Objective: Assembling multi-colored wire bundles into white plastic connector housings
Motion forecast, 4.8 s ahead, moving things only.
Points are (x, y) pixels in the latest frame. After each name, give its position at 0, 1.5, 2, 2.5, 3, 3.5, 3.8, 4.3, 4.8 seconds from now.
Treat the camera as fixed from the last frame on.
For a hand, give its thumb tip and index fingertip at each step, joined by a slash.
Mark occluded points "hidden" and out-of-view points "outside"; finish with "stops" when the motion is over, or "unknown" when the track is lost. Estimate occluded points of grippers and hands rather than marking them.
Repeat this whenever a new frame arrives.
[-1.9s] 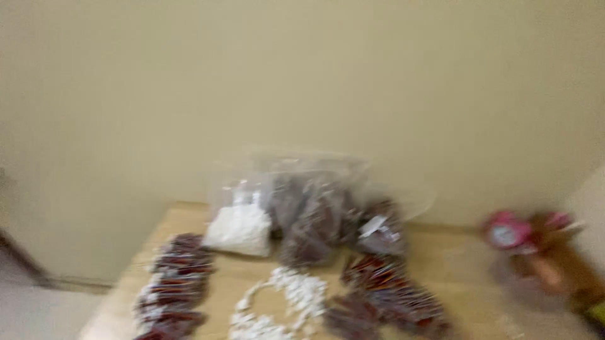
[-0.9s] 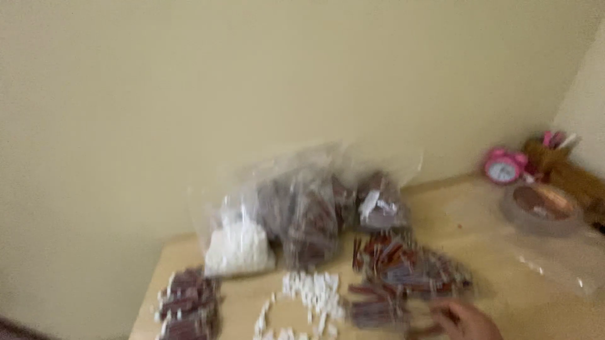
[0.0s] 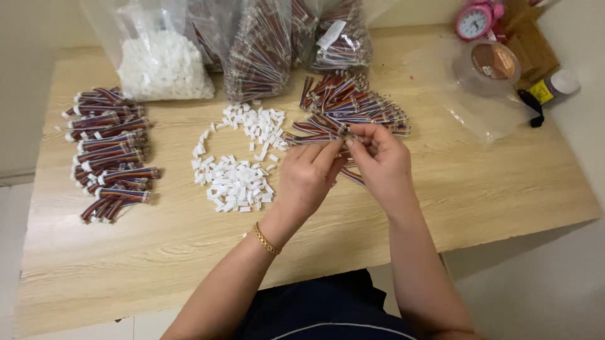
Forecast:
multi-colored wire bundle: (344, 138) (298, 155) (284, 166) (278, 174) (283, 176) (309, 172) (306, 164) (276, 172) (278, 174)
white plastic connector housing: hidden hidden hidden hidden hidden hidden (279, 163) (263, 168) (264, 172)
left hand: (341, 160)/(341, 144) (277, 167)/(283, 173) (275, 167)/(279, 165) (270, 172)/(270, 172) (278, 175)/(278, 173) (281, 184)/(279, 185) (280, 167)/(280, 162) (254, 166)/(262, 155) (255, 167)/(262, 157)
right hand: (352, 143)/(353, 129) (314, 140)/(313, 136) (288, 155)/(295, 158) (281, 170)/(287, 166) (283, 173)/(286, 176) (313, 173)/(309, 174) (309, 171)/(308, 173) (277, 175)/(278, 179) (282, 176)/(282, 182)

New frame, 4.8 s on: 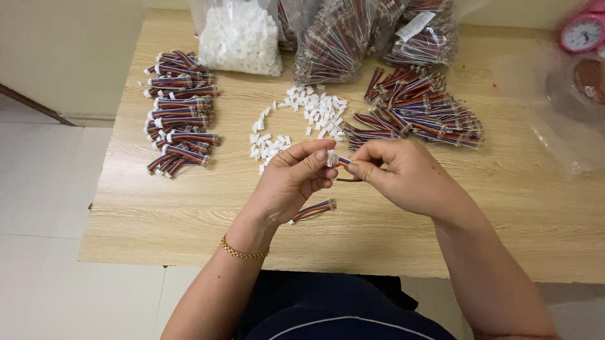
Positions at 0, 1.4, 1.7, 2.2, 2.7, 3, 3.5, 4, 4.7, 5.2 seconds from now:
left hand: (325, 153)/(332, 143) (324, 155)/(333, 147) (324, 156)/(333, 148) (323, 159)/(331, 150) (327, 160)/(332, 152) (327, 160)/(331, 152) (325, 161)/(329, 152) (328, 163)/(331, 154) stops

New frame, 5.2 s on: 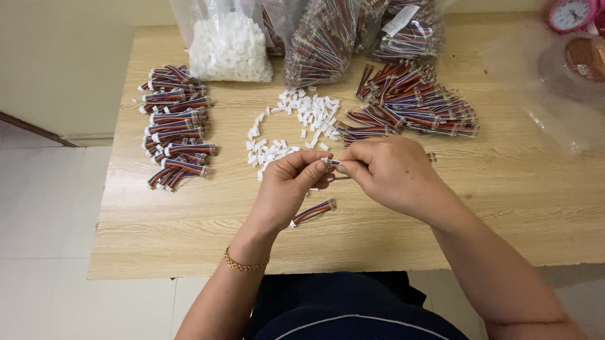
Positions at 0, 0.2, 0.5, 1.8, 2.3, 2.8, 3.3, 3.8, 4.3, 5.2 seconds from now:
multi-colored wire bundle: (337, 165) (337, 159) (336, 160) (332, 159) (330, 160) (328, 159) (327, 156) (329, 161) (330, 143) (327, 128)
white plastic connector housing: (325, 162) (326, 158) (324, 159) (322, 156) (320, 159) (319, 157) (319, 154) (320, 159) (307, 137) (303, 125)
left hand: (324, 164)/(328, 156) (326, 161)/(330, 152) (325, 160)/(329, 153) (324, 158)/(328, 151) (323, 161)/(326, 153) (319, 159)/(324, 152) (318, 156)/(324, 148) (321, 164)/(326, 155) (297, 133)/(305, 126) (305, 137)/(307, 136)
right hand: (345, 163)/(349, 168) (346, 157)/(348, 162) (346, 159)/(346, 163) (339, 157)/(339, 161) (336, 160)/(340, 164) (334, 159)/(332, 163) (335, 156)/(341, 161) (332, 162)/(340, 163) (344, 150)/(346, 161) (336, 137)/(339, 119)

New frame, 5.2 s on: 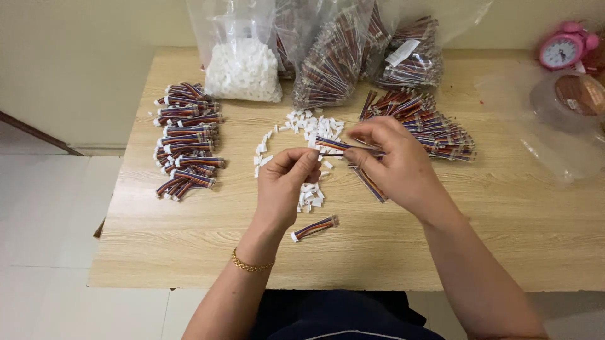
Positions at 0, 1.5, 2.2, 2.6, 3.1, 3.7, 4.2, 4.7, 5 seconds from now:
multi-colored wire bundle: (335, 146) (334, 156) (336, 160) stops
white plastic connector housing: (312, 143) (320, 155) (322, 159) (323, 156) (322, 156) (326, 156) stops
left hand: (314, 154)/(315, 153) (316, 156)/(321, 148) (318, 159)/(324, 150) (320, 158)/(324, 149) (319, 156)/(323, 148) (324, 156)/(327, 148) (321, 157)/(325, 148) (322, 158)/(326, 149) (327, 159)/(329, 150)
right hand: (344, 154)/(347, 138) (337, 163)/(346, 172) (338, 167)/(349, 176) (340, 163)/(351, 173) (339, 161)/(348, 169) stops

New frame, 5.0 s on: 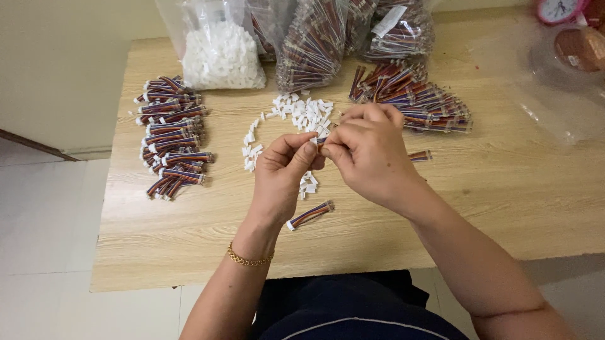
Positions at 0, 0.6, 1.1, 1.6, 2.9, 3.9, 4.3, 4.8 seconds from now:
multi-colored wire bundle: (322, 143) (321, 197) (324, 213) stops
white plastic connector housing: (313, 143) (302, 197) hidden hidden (299, 209) stops
multi-colored wire bundle: hidden hidden (385, 171) (371, 157) (342, 139) (350, 137) (347, 137) (344, 145)
left hand: (312, 144)/(314, 134) (300, 199)/(299, 194) (318, 191)/(319, 180) (362, 160)/(361, 154) (347, 143)/(351, 141) (333, 147)/(341, 147) (327, 146)/(332, 146) (329, 147)/(331, 144)
right hand: (324, 149)/(331, 151) (381, 174)/(385, 166) (376, 180)/(383, 172) (385, 148)/(381, 146) (353, 125)/(351, 112) (368, 115)/(365, 107) (367, 120)/(357, 114) (354, 140)/(360, 145)

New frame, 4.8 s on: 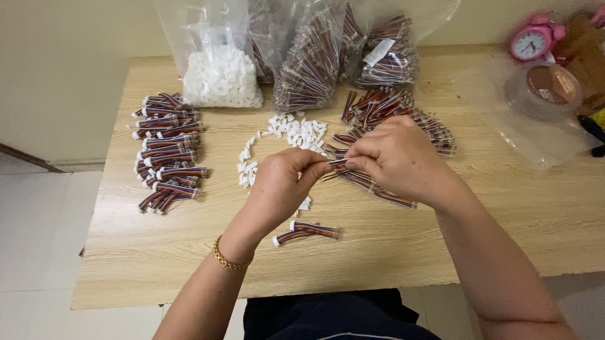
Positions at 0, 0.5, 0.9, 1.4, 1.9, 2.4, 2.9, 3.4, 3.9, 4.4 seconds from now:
left hand: (325, 165)/(326, 163) (329, 165)/(329, 163) (323, 170)/(327, 168) (308, 150)/(323, 156) (326, 164)/(326, 159) (318, 161)/(322, 158) (315, 158)/(319, 157) (313, 154)/(319, 155) (314, 168)/(315, 169) (315, 163)/(313, 153)
right hand: (348, 159)/(353, 164) (338, 159)/(344, 164) (335, 166)/(339, 169) (339, 166)/(336, 170) (336, 167)/(334, 169) (331, 165)/(330, 169) (328, 167)/(326, 171) (333, 170)/(330, 171) (347, 176)/(346, 180) (345, 175)/(344, 178)

